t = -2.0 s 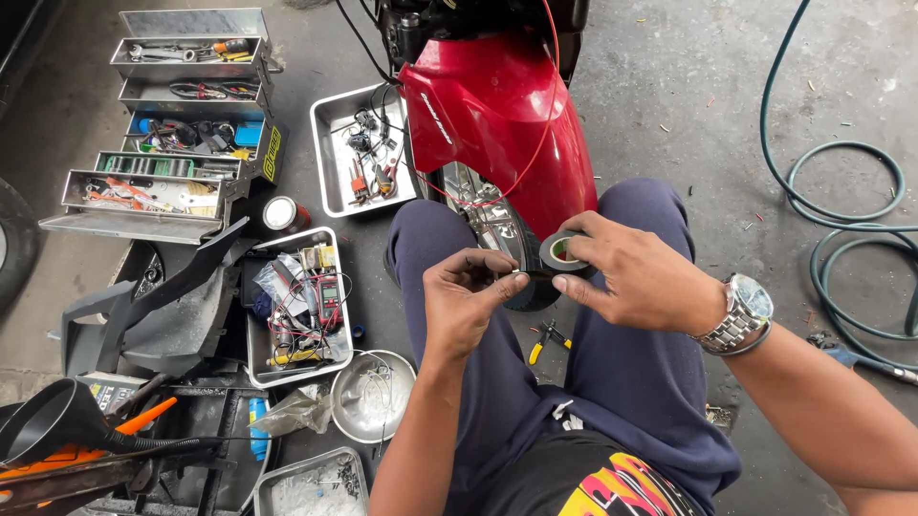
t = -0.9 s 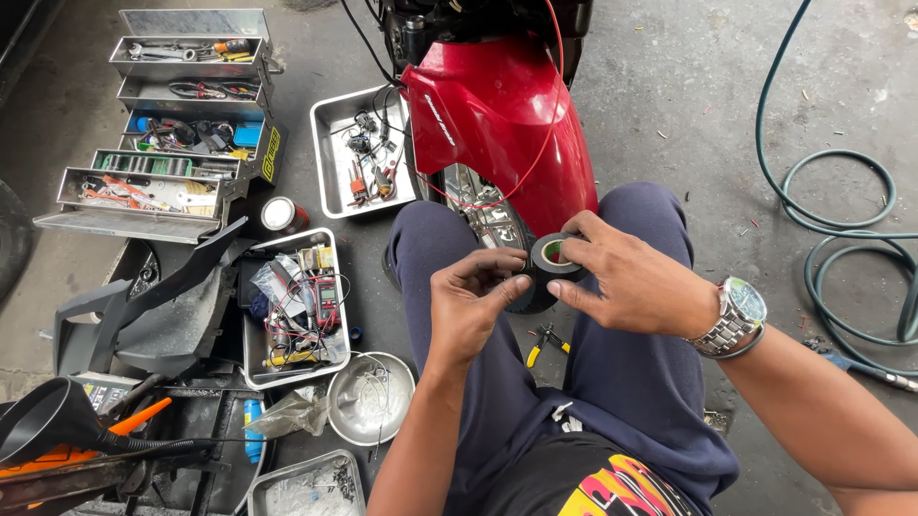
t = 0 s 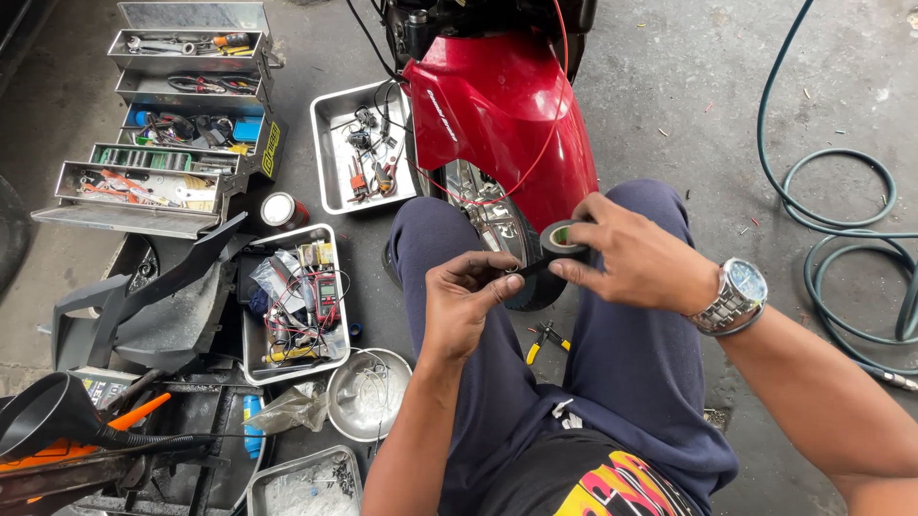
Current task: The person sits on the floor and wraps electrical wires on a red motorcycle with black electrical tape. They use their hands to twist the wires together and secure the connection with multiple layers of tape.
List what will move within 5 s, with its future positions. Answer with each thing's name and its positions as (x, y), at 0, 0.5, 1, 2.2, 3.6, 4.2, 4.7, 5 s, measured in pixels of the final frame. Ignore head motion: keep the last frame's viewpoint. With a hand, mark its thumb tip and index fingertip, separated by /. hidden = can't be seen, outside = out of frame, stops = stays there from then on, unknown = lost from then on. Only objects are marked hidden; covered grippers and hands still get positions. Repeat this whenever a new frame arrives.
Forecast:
right hand: (554, 264)/(577, 253) (552, 282)/(568, 269) (547, 281)/(573, 272) (557, 272)/(569, 266) (558, 263)/(584, 250) (554, 270)/(574, 265) stops

